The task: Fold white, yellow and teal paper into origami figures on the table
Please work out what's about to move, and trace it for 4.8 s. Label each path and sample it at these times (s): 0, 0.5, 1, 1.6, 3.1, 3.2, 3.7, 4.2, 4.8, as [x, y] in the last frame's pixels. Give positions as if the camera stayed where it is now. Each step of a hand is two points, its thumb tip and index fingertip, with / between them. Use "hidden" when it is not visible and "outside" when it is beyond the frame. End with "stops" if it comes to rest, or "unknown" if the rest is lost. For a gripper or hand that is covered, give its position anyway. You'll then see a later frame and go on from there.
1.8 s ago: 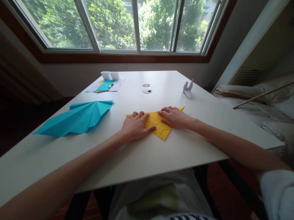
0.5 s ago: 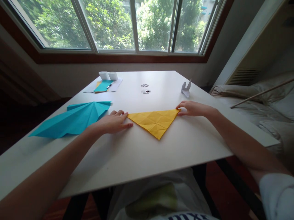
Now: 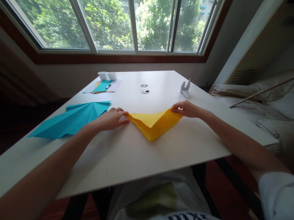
yellow origami paper: [153, 123] [154, 116] [154, 117] [152, 113] [155, 114] [155, 114] [153, 117] [152, 113] [152, 116]
left hand: [129, 120]/[129, 113] [129, 119]/[128, 112] [136, 121]/[138, 119] [137, 123]/[140, 119] [142, 126]/[145, 122] [141, 124]/[143, 121] [138, 122]/[141, 119] [137, 118]/[139, 116] [132, 120]/[134, 120]
right hand: [173, 111]/[172, 114] [173, 108]/[171, 107] [174, 110]/[169, 104] [171, 117]/[168, 117] [176, 123]/[168, 115] [176, 125]/[167, 115] [173, 128]/[164, 114] [170, 126]/[161, 114] [172, 117]/[166, 115]

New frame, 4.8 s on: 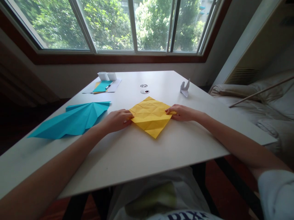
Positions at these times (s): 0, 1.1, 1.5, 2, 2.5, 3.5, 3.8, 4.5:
left hand: [131, 120]/[134, 120] [131, 116]/[131, 116] [129, 116]/[131, 115] [150, 130]/[152, 122] [148, 130]/[148, 124] [135, 118]/[131, 117] [149, 130]/[144, 118] [150, 137]/[143, 117]
right hand: [171, 117]/[166, 115] [170, 111]/[171, 110] [170, 111]/[168, 109] [160, 123]/[155, 121] [164, 123]/[163, 124] [162, 138]/[157, 140] [160, 148]/[149, 143] [164, 122]/[159, 116]

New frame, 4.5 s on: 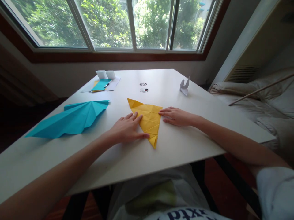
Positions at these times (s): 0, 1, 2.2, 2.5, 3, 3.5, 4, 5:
yellow origami paper: [148, 118] [149, 127] [149, 115] [144, 110] [143, 113] [143, 106] [149, 111] [150, 117]
left hand: [149, 135]/[142, 115] [147, 137]/[149, 120] [134, 113]/[135, 115] [128, 107]/[129, 104] [130, 110]/[127, 105] [133, 107]/[129, 98] [133, 109]/[129, 97] [135, 109]/[134, 106]
right hand: [163, 120]/[158, 114] [162, 125]/[154, 116] [167, 108]/[164, 100] [165, 112]/[162, 102] [165, 122]/[160, 116] [166, 107]/[163, 99] [167, 105]/[164, 102] [167, 105]/[165, 103]

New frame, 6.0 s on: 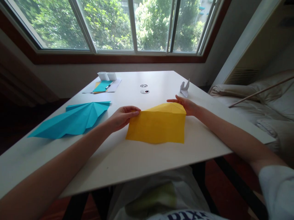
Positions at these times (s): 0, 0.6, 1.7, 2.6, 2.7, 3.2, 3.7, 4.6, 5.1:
yellow origami paper: [157, 122] [161, 130] [152, 112] [150, 110] [150, 111] [152, 113] [152, 113] [153, 120] [153, 121]
left hand: [140, 113]/[140, 111] [141, 114]/[141, 113] [139, 111]/[139, 104] [139, 108]/[138, 102] [140, 108]/[139, 103] [141, 109]/[140, 106] [141, 110]/[139, 108] [145, 115]/[146, 115] [146, 116]/[146, 115]
right hand: [174, 96]/[168, 101] [171, 106]/[163, 108] [169, 104]/[167, 96] [166, 106]/[163, 101] [166, 106]/[163, 101] [165, 107]/[164, 104] [165, 105]/[166, 105] [161, 115]/[160, 110] [161, 115]/[161, 111]

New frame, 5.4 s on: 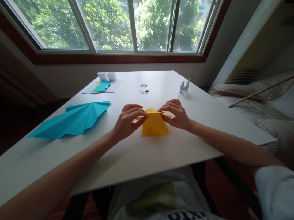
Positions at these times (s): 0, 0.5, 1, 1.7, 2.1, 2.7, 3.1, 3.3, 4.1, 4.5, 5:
yellow origami paper: [154, 122] [155, 122] [153, 120] [151, 109] [153, 112] [152, 113] [152, 116] [152, 118] [154, 121] [154, 127] [150, 124]
left hand: [147, 118]/[147, 117] [147, 119]/[147, 118] [143, 114]/[143, 113] [138, 109]/[136, 108] [141, 110]/[138, 109] [145, 112]/[140, 109] [148, 121]/[146, 114] [148, 124]/[149, 115] [150, 129]/[155, 124] [149, 129]/[155, 127] [146, 126]/[152, 122]
right hand: [160, 115]/[159, 113] [161, 113]/[160, 113] [162, 111]/[162, 111] [161, 113]/[159, 106] [161, 115]/[160, 105] [159, 115]/[160, 104] [160, 115]/[160, 112] [160, 122]/[156, 119] [160, 114]/[156, 111] [160, 122]/[157, 121] [157, 126]/[156, 128]

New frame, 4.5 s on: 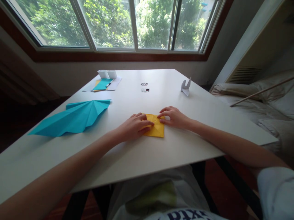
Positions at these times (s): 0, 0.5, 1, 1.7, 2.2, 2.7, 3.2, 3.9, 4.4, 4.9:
yellow origami paper: [155, 125] [150, 122] [150, 123] [150, 124] [155, 125] [151, 124] [151, 124] [152, 123] [151, 125] [154, 124]
left hand: [149, 127]/[155, 125] [146, 124]/[153, 120] [145, 125]/[146, 117] [145, 120]/[144, 108] [150, 129]/[151, 117] [153, 129]/[149, 115] [151, 133]/[145, 114] [147, 135]/[142, 113] [146, 136]/[142, 114] [145, 133]/[141, 112]
right hand: [160, 120]/[157, 119] [158, 124]/[157, 126] [158, 124]/[156, 123] [160, 121]/[156, 123] [159, 122]/[154, 123] [153, 126]/[151, 115] [155, 128]/[154, 113] [161, 127]/[158, 110] [155, 131]/[151, 116] [162, 135]/[156, 114]

